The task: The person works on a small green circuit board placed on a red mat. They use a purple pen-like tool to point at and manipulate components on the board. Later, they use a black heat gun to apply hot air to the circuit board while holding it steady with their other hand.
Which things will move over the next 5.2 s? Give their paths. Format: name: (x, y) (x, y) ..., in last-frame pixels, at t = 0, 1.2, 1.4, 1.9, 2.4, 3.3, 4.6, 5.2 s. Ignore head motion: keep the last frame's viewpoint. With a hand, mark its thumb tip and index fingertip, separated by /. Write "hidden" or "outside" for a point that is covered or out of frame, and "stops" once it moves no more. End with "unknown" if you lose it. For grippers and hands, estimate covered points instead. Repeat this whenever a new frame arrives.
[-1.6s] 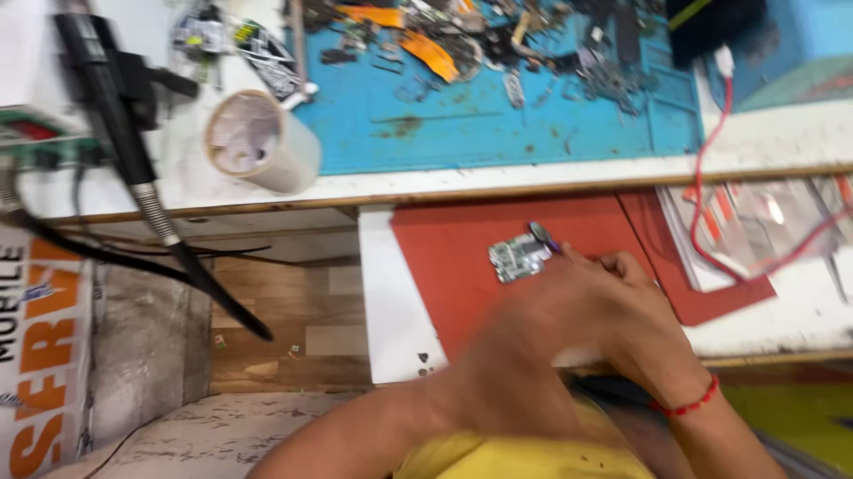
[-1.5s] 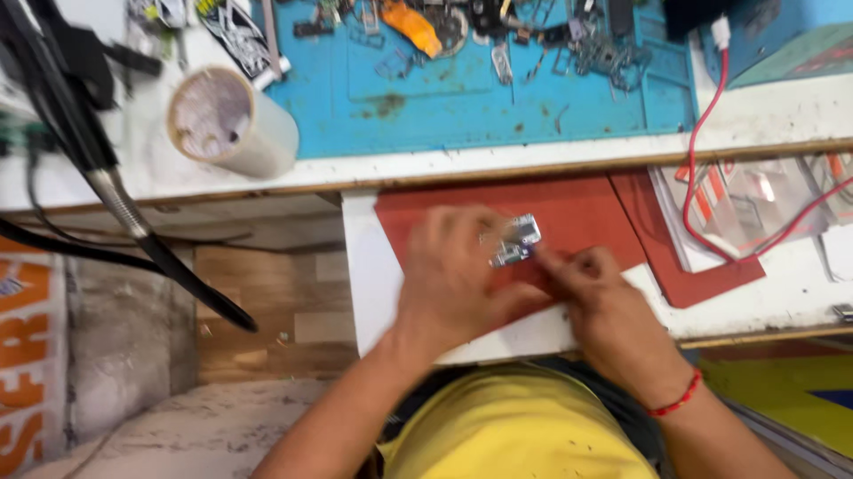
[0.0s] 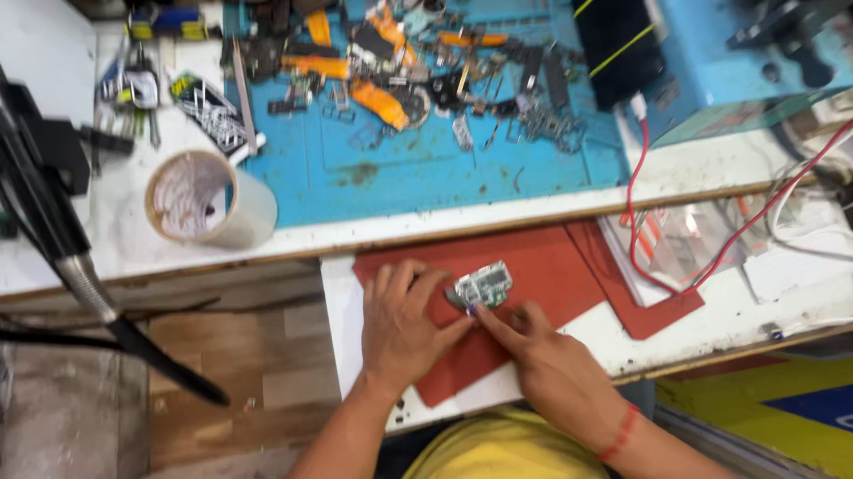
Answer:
purple toothbrush: (471, 310) (490, 310) (487, 318) (506, 300) (506, 274) (506, 286) (488, 310) (489, 293)
left hand: (472, 319)/(449, 274) (478, 324)/(454, 286) (480, 325)/(457, 287) (480, 322)/(454, 286) (480, 321)/(449, 288) (483, 328)/(455, 294) (479, 325)/(455, 283) (478, 320)/(450, 277)
right hand: (529, 346)/(486, 295) (541, 343)/(498, 295) (548, 352)/(500, 298) (541, 338)/(507, 290) (540, 327)/(513, 281) (556, 336)/(517, 279) (534, 344)/(489, 302) (545, 342)/(501, 300)

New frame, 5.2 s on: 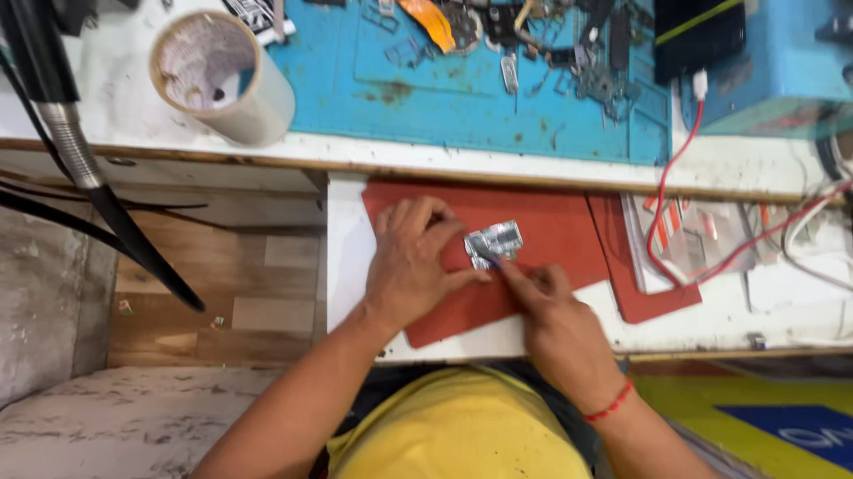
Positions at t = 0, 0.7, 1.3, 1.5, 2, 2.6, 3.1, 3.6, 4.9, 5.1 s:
purple toothbrush: (496, 261) (522, 254) (498, 279) (495, 284) (505, 273) (512, 251) (499, 279) (493, 286) (523, 242) (513, 261)
small green circuit board: (493, 243) (491, 254) (493, 256) (498, 255) (497, 252) (499, 254) (503, 258) (505, 261) (496, 256) (496, 258)
left hand: (482, 285)/(464, 236) (482, 286)/(465, 245) (479, 286)/(463, 242) (480, 287)/(467, 246) (481, 286)/(466, 246) (486, 288)/(470, 249) (488, 287)/(474, 239) (485, 294)/(476, 250) (484, 289)/(465, 249) (481, 288)/(464, 249)
right hand: (540, 319)/(506, 270) (549, 316)/(518, 261) (545, 324)/(507, 268) (541, 328)/(508, 273) (538, 319)/(513, 267) (543, 299)/(518, 252) (538, 323)/(511, 268) (541, 332)/(507, 277) (550, 310)/(518, 250) (540, 312)/(507, 251)

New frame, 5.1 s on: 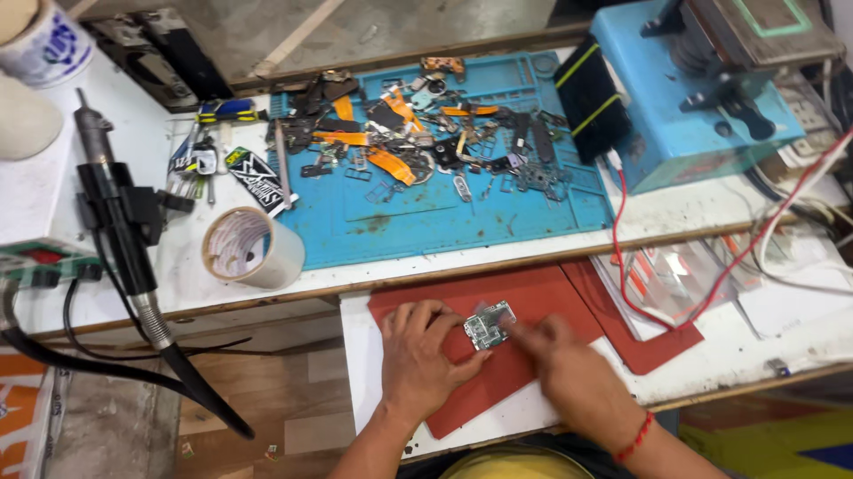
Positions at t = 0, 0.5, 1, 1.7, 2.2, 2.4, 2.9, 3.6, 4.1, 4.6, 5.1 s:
purple toothbrush: (508, 325) (502, 322) (506, 311) (505, 322) (511, 321) (501, 343) (503, 329) (513, 334) (494, 322) (517, 314) (520, 314)
right hand: (544, 367)/(500, 317) (545, 373)/(503, 326) (546, 363)/(503, 321) (548, 373)/(504, 329) (549, 371)/(511, 326) (541, 378)/(504, 339) (542, 367)/(505, 329) (548, 377)/(511, 334) (537, 371)/(501, 330) (553, 367)/(518, 318) (550, 346)/(532, 308)

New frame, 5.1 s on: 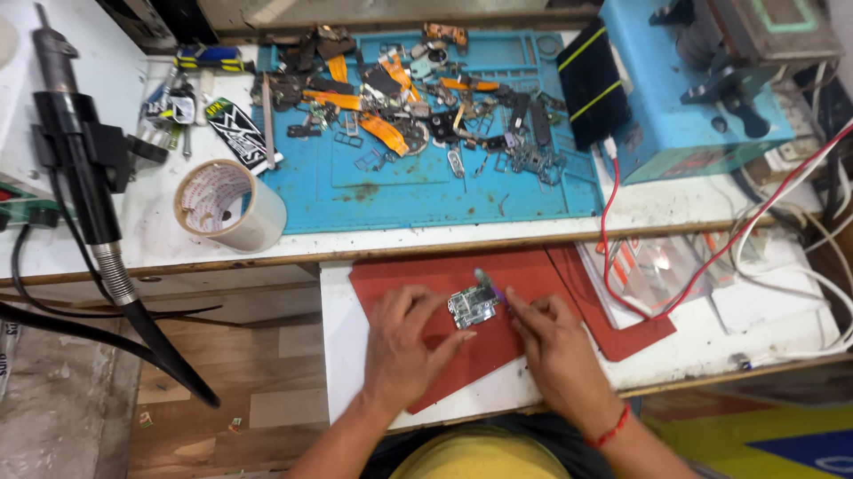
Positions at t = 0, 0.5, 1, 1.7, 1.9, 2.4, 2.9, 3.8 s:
purple toothbrush: (500, 294) (456, 357) (453, 354) (451, 346) (440, 322) (433, 337) (463, 327) (450, 341)
left hand: (470, 337)/(446, 299) (453, 334)/(475, 352) (445, 365)/(462, 339) (432, 391)/(442, 346) (438, 351)/(437, 326) (428, 363)/(433, 330) (449, 357)/(460, 322) (433, 369)/(446, 336)
right hand: (526, 326)/(512, 288) (505, 345)/(507, 289) (500, 292)/(482, 283) (488, 327)/(485, 281) (491, 328)/(485, 283) (493, 329)/(491, 286) (486, 329)/(488, 285) (486, 327)/(482, 287)

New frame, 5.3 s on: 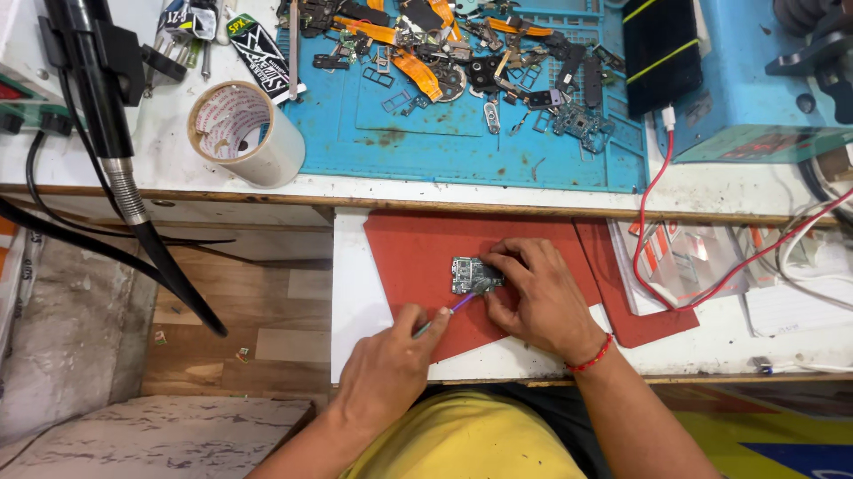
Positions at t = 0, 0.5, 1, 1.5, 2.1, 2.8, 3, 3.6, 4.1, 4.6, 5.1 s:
purple toothbrush: (446, 313) (433, 297) (422, 282) (424, 293) (423, 282) (421, 280) (421, 286) (435, 304) (422, 289) (422, 279) (431, 297)
left hand: (414, 331)/(442, 301) (414, 321)/(432, 292) (410, 315)/(430, 287) (406, 331)/(432, 298) (408, 309)/(427, 284) (404, 315)/(428, 288) (405, 315)/(426, 289) (404, 318)/(434, 292) (402, 315)/(424, 285) (402, 315)/(428, 286) (407, 329)/(434, 298)

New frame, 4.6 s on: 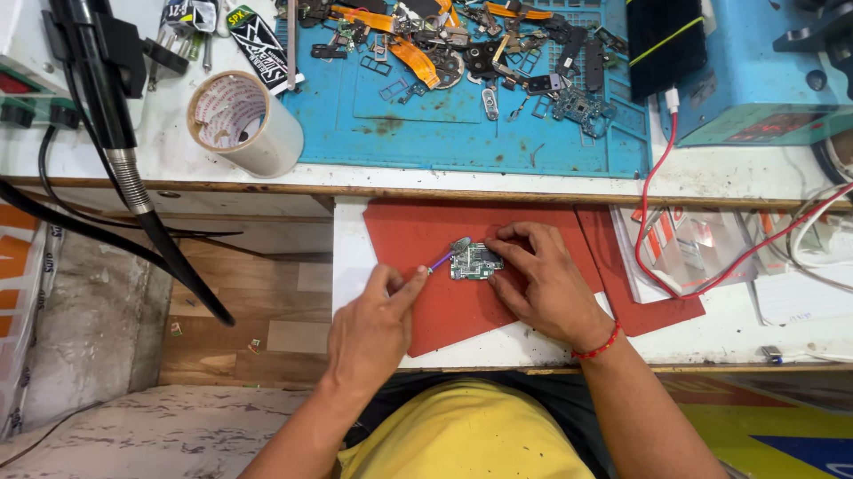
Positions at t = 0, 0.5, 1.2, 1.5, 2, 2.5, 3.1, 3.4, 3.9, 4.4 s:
purple toothbrush: (426, 270) (435, 288) (439, 294) (446, 293) (425, 275) (426, 272) (442, 295) (427, 270) (424, 272) (430, 284)

